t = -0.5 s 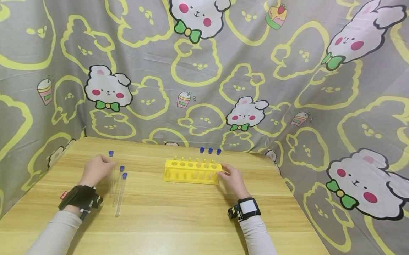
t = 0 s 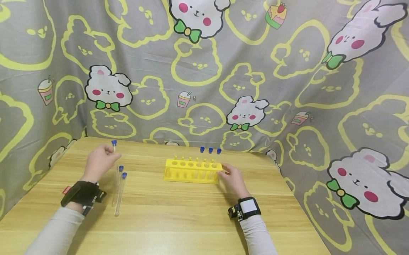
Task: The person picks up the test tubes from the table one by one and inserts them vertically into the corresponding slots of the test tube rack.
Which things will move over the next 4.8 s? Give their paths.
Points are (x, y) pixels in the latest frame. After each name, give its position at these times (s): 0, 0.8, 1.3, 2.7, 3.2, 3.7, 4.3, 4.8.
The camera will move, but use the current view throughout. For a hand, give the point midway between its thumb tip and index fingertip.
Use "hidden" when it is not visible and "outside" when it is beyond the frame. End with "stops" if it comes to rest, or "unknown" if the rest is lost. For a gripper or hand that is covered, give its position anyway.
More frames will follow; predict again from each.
clear test tube with blue cap: (116, 162) (151, 150) (171, 146) (191, 160) (191, 164) stops
left hand: (119, 153) (155, 141) (175, 138) (196, 153) (195, 158) (196, 157) (191, 154) (156, 147)

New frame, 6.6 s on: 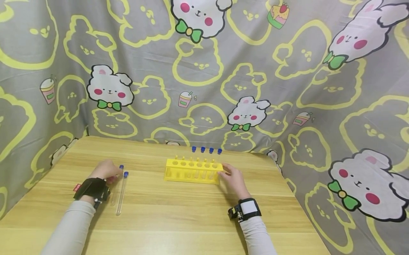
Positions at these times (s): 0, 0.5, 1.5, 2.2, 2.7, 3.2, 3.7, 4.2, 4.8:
clear test tube with blue cap: (117, 185) (116, 184) (118, 162) (142, 147) (164, 141) (179, 144) (183, 151) (183, 158) (184, 162)
left hand: (121, 177) (124, 176) (126, 151) (149, 136) (171, 130) (185, 134) (190, 141) (189, 149) (189, 154)

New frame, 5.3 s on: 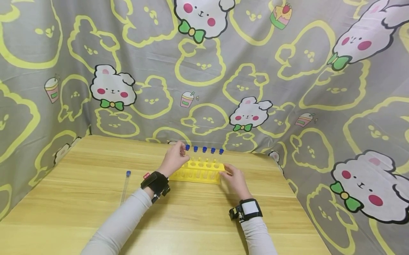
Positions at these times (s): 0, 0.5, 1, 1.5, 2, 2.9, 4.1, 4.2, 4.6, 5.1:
clear test tube with blue cap: (125, 191) (125, 191) (125, 191) (125, 191) (125, 191) (124, 189) (147, 156) (152, 154) (165, 149) (175, 151)
left hand: (191, 154) (188, 154) (168, 156) (141, 163) (129, 176) (129, 177) (155, 140) (159, 138) (172, 133) (181, 138)

